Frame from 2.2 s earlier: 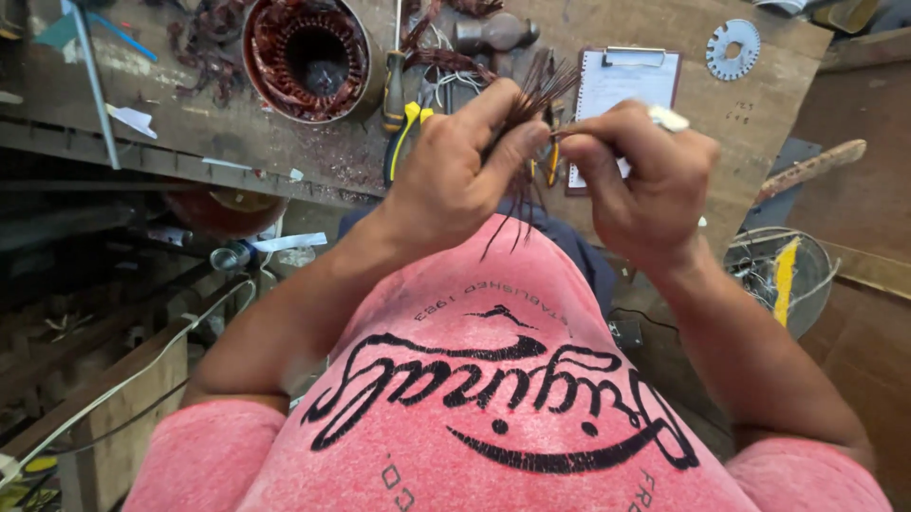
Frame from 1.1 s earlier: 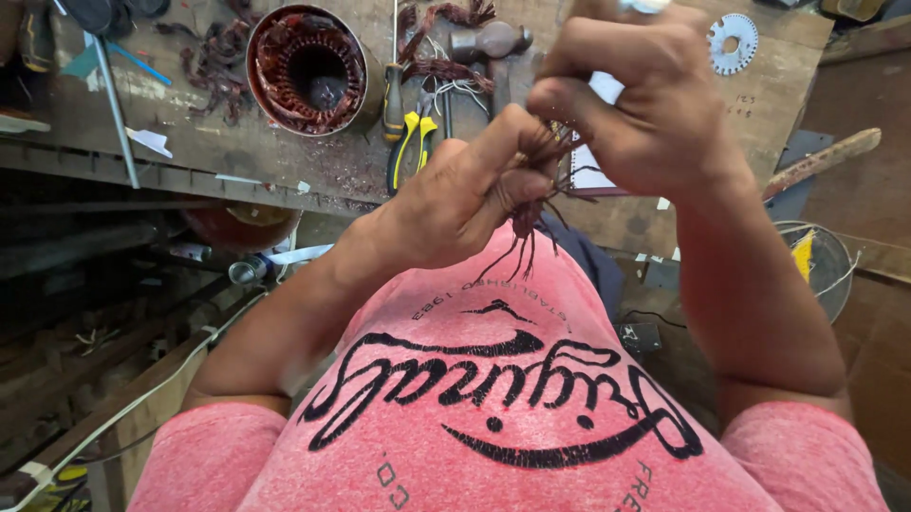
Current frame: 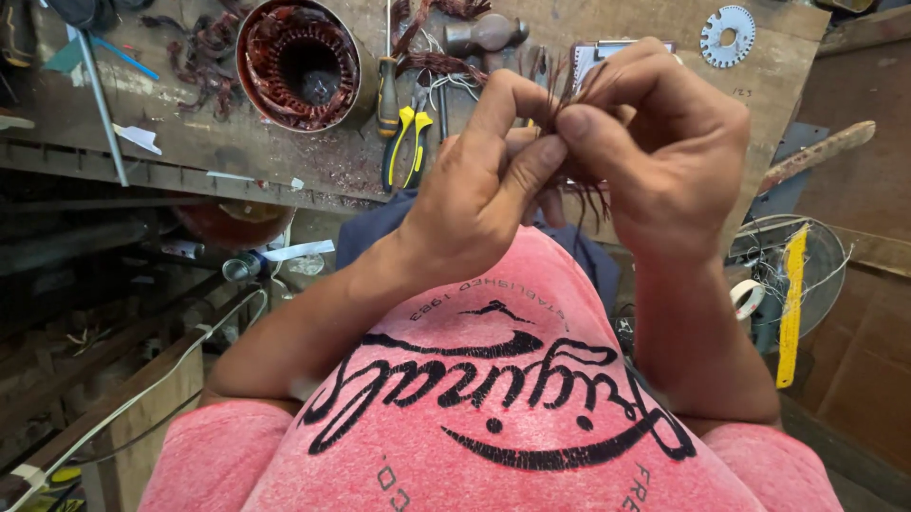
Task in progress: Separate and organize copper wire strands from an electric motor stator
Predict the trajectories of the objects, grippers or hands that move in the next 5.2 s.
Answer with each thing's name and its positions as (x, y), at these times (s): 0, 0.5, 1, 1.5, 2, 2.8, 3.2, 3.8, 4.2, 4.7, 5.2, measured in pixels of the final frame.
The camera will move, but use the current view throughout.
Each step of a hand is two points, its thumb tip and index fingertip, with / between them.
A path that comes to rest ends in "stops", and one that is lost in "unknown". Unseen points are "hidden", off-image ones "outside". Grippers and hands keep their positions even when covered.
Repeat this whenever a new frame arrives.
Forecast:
bundle of copper wire strands: (567, 142) (568, 134) (569, 137) (559, 136) (551, 130) stops
left hand: (564, 145)/(555, 131) (557, 124)/(550, 122) (560, 138)/(552, 126) (554, 131)/(540, 121) (544, 118)/(533, 112) (539, 130)/(526, 119) (537, 132)/(522, 123) (533, 136)/(521, 125) (538, 136)/(527, 126) stops
right hand: (566, 105)/(593, 114) (579, 103)/(605, 101) (587, 107)/(614, 105) (591, 106)/(617, 92) (596, 88)/(618, 76) (577, 85)/(616, 81) (573, 96)/(610, 79) (567, 98)/(593, 89) (563, 111)/(614, 99) (554, 121)/(599, 116) (576, 95)/(602, 77)

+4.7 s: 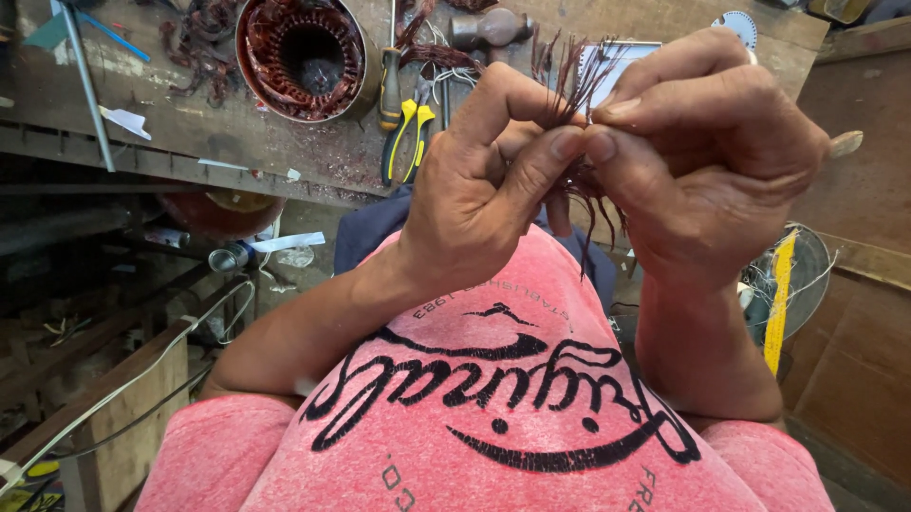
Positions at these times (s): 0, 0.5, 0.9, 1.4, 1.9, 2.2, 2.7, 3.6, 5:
bundle of copper wire strands: (576, 137) (581, 137) (583, 140) (579, 143) (568, 153) (576, 149) (577, 141) (592, 154) (575, 99)
left hand: (575, 142)/(558, 130) (572, 146)/(560, 134) (575, 149)/(563, 137) (565, 149)/(559, 137) (568, 129)/(549, 137) (585, 146)/(578, 133) (589, 131)/(585, 117) (604, 161)/(605, 142) (574, 83)/(571, 89)
right hand: (584, 125)/(632, 122) (610, 99)/(634, 82) (611, 96)/(631, 98) (616, 104)/(633, 98) (599, 114)/(601, 118) (609, 134)/(622, 164) (612, 135)/(617, 188) (651, 132)/(662, 153) outside

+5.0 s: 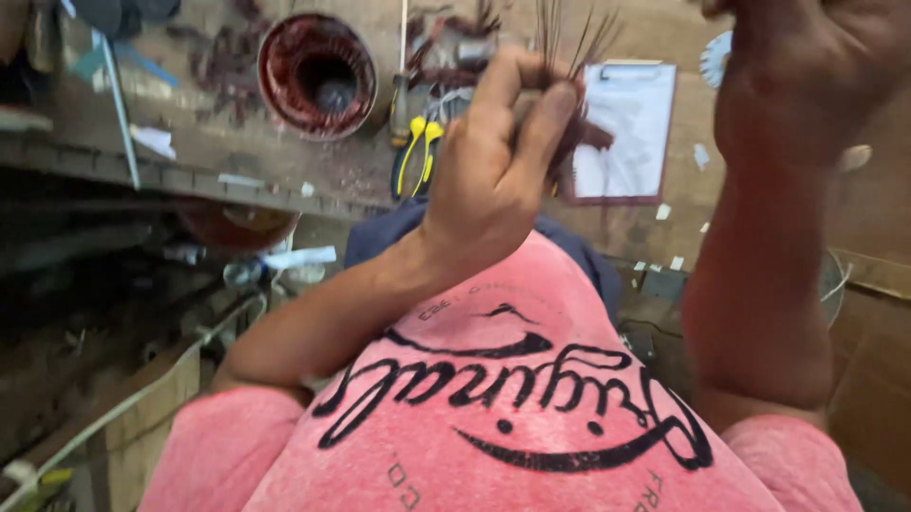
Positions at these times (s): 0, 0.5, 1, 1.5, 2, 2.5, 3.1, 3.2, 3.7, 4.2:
bundle of copper wire strands: (569, 107) (570, 164) (564, 183) (563, 185) (567, 187) (564, 188) stops
left hand: (567, 91)/(567, 98) (565, 152)/(559, 151) (553, 173)/(548, 175) (552, 174)/(549, 176) (559, 177)/(549, 180) (552, 176)/(547, 175) (548, 169)/(547, 174) (547, 170)/(547, 175) (552, 175)/(544, 182) (558, 175)/(547, 186)
right hand: outside/(732, 4) (587, 136)/(604, 130) (583, 163)/(592, 154) (578, 151)/(594, 149) (590, 158)/(600, 144) (585, 145)/(600, 143) (581, 161)/(593, 147) (583, 156)/(600, 137) (571, 151)/(582, 141) (560, 147)/(572, 147)

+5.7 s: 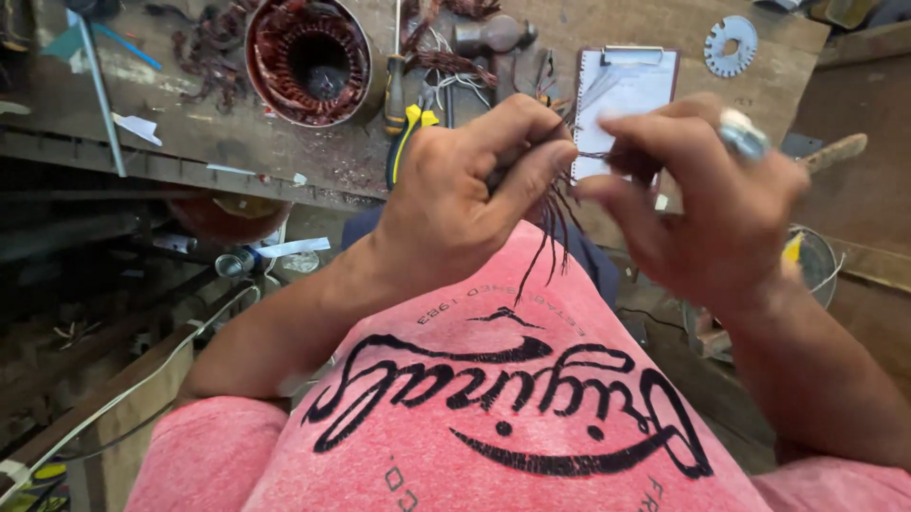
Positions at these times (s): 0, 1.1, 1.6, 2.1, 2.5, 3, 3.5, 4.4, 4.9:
bundle of copper wire strands: (558, 171) (575, 192) (581, 219) (561, 145) (580, 149) (575, 160) (573, 168) stops
left hand: (565, 151)/(553, 161) (587, 192)/(581, 181) (569, 216)/(585, 206) (551, 116)/(566, 120) (572, 130)/(583, 132) (569, 133)/(578, 139) (572, 145)/(580, 152) (569, 144)/(572, 159) (566, 142)/(575, 148)
right hand: (576, 185)/(612, 127) (628, 135)/(636, 165) (625, 112)/(629, 131) outside/(677, 39) (580, 93)/(598, 96) (595, 108)/(618, 109) (580, 103)/(600, 106) (587, 113)/(607, 111) (569, 109)/(601, 116)

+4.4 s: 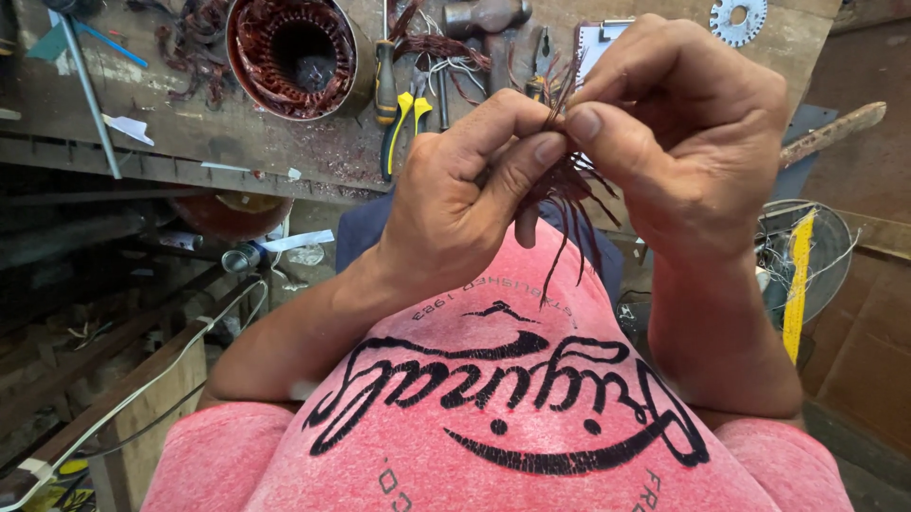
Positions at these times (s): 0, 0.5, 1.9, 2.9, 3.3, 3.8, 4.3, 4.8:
left hand: (556, 140)/(562, 155) (553, 138)/(565, 143) (547, 146)/(562, 151) (547, 143)/(560, 150) (544, 141)/(562, 148) (536, 136)/(552, 140) (541, 130)/(550, 142) (547, 133)/(555, 146)
right hand: (576, 106)/(598, 103) (557, 102)/(592, 108) (579, 99)/(601, 86) (565, 82)/(634, 53) (564, 81)/(644, 59) (574, 106)/(634, 98) (564, 84)/(619, 71) (563, 88)/(609, 44)

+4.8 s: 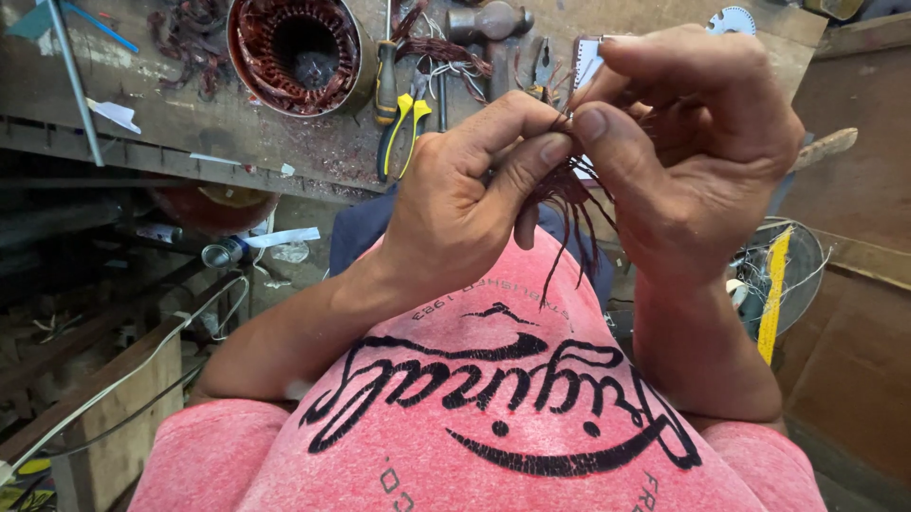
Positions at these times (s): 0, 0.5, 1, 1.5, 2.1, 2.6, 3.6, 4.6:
bundle of copper wire strands: (567, 168) (563, 165) (561, 161) (541, 171) (524, 191) (541, 218) (465, 161) (510, 169)
left hand: (565, 141)/(571, 154) (561, 139)/(571, 150) (557, 139)/(566, 151) (540, 146)/(548, 162) (530, 164)/(528, 184) (547, 198)/(548, 205) (460, 168)/(486, 166) (500, 182)/(511, 182)
right hand: (583, 98)/(631, 57) (578, 98)/(622, 61) (570, 96)/(620, 62) (557, 99)/(628, 80) (547, 157)/(558, 127) (580, 175)/(567, 166) (483, 165)/(495, 181) (534, 183)/(533, 213)

